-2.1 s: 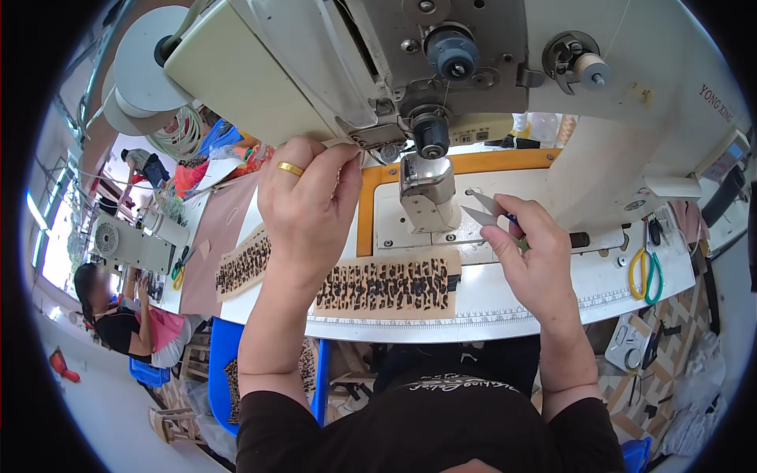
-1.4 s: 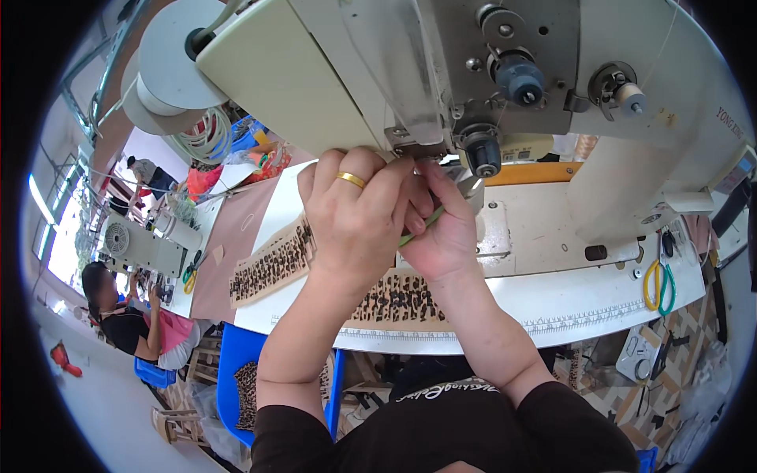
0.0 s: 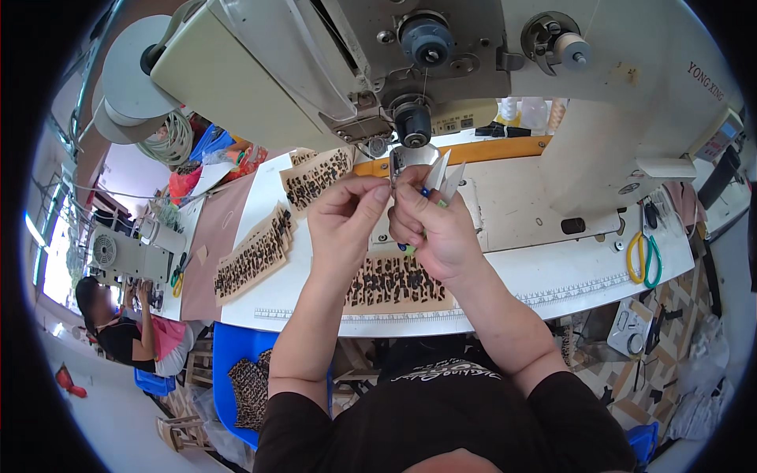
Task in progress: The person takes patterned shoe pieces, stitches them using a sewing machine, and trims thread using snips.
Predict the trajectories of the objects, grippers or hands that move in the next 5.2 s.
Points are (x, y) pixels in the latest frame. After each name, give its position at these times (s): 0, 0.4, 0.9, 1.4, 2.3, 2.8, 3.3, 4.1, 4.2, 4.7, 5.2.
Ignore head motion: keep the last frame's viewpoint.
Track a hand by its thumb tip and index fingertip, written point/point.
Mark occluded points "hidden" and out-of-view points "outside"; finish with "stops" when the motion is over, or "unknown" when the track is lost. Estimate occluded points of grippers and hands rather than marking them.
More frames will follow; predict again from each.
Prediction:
thread snips: (433, 196) (470, 202) (474, 208) (475, 210) (476, 212) (456, 187) (430, 189) (461, 219) (460, 219) (453, 225) (451, 223)
left hand: (384, 191)/(385, 184) (365, 162)/(362, 159) (363, 151)/(359, 146) (369, 156)/(367, 149) (370, 156)/(367, 145) (370, 151)/(369, 142) (376, 171)/(379, 156) (381, 163)/(378, 158) stops
right hand: (410, 184)/(405, 187) (442, 191)/(435, 185) (446, 199)/(439, 192) unknown

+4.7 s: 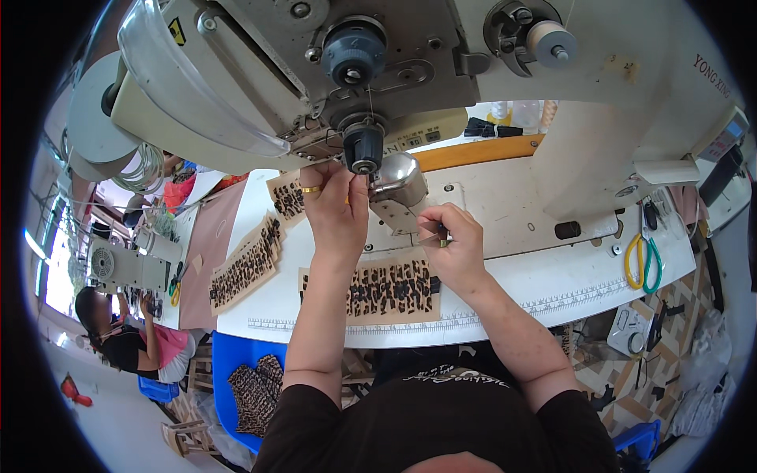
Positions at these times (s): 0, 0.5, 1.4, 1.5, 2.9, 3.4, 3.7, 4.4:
thread snips: (438, 235) (436, 233) (436, 233) (440, 224) (445, 187) (392, 183) (502, 183) (466, 220)
left hand: (360, 177)/(354, 172) (359, 174)/(355, 168) (360, 172)/(356, 165) (360, 172)/(357, 165) (358, 173)/(357, 165) (360, 175)/(360, 165) (329, 168)/(334, 160) (367, 164)/(353, 152)
right hand: (424, 227)/(426, 222) (423, 230)/(425, 221) (423, 224)/(424, 220) (424, 215)/(428, 209) (421, 171)/(421, 163) (394, 181)/(388, 168) (484, 173)/(484, 167) (448, 203)/(433, 195)

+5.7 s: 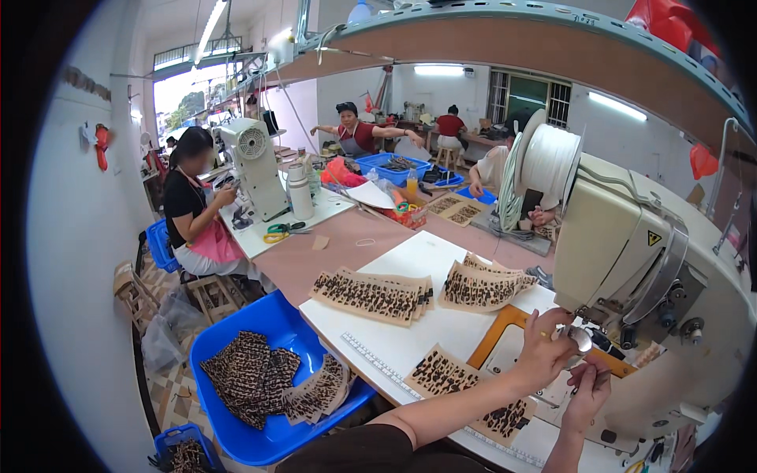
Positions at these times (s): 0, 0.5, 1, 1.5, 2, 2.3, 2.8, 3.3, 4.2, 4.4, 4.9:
thread snips: (595, 378) (587, 390) (609, 438) (616, 434) (614, 411) (602, 383) (582, 364) (586, 387) (580, 391) stops
left hand: (573, 347)/(574, 344) (545, 388)/(552, 384) (566, 400)/(571, 395) (564, 380)/(569, 373) (566, 365)/(569, 361) (556, 347)/(559, 344) (562, 337)/(567, 332) (561, 316)/(563, 309) (566, 319)/(569, 314) stops
right hand: (591, 365)/(587, 358) (572, 383)/(569, 378) (588, 429)/(588, 432) (606, 423)/(605, 425) (606, 410)/(614, 397) (599, 391)/(611, 369) (581, 380)/(589, 371) (581, 398)/(593, 381) (574, 402)/(587, 386) stops

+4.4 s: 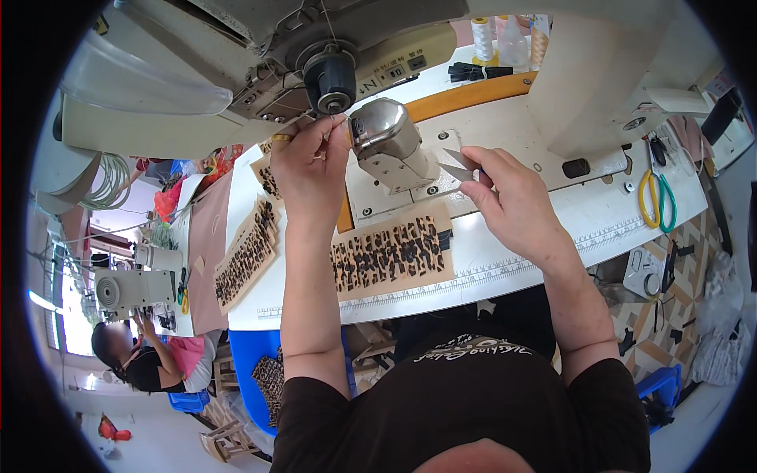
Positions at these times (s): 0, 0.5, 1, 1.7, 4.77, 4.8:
thread snips: (466, 169) (464, 172) (466, 174) (364, 135) hidden hidden
left hand: (343, 129)/(340, 119) (344, 130)/(338, 120) (344, 127)/(338, 119) (342, 130)/(339, 119) (425, 241)/(412, 220) (425, 242)/(412, 220)
right hand: (473, 187)/(470, 156) (470, 189)/(468, 158) (471, 190)/(469, 159) (372, 121)/(362, 114) (612, 258)/(600, 240) (606, 256)/(594, 237)

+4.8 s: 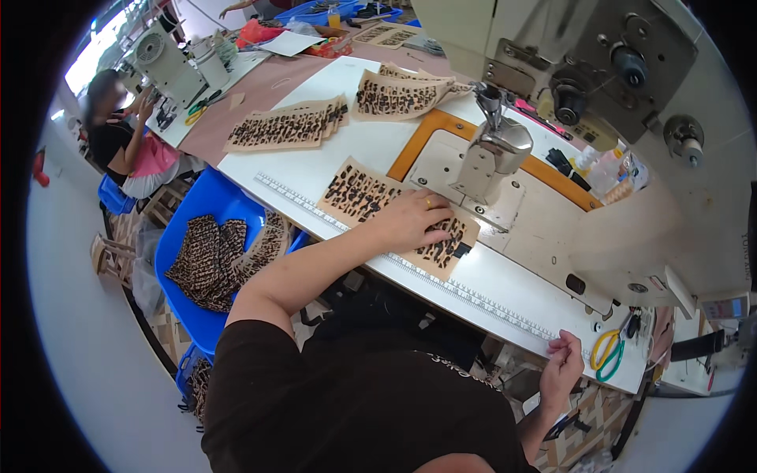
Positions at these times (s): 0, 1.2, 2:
thread snips: hidden (532, 210) (509, 174)
leopard-print shoe piece: (396, 218) (433, 205) (445, 168)
left hand: (446, 237)/(450, 214) (474, 175)/(476, 160) (488, 138)/(498, 117)
right hand: (552, 358)/(554, 338) (509, 190)/(510, 186) (514, 171)/(518, 161)

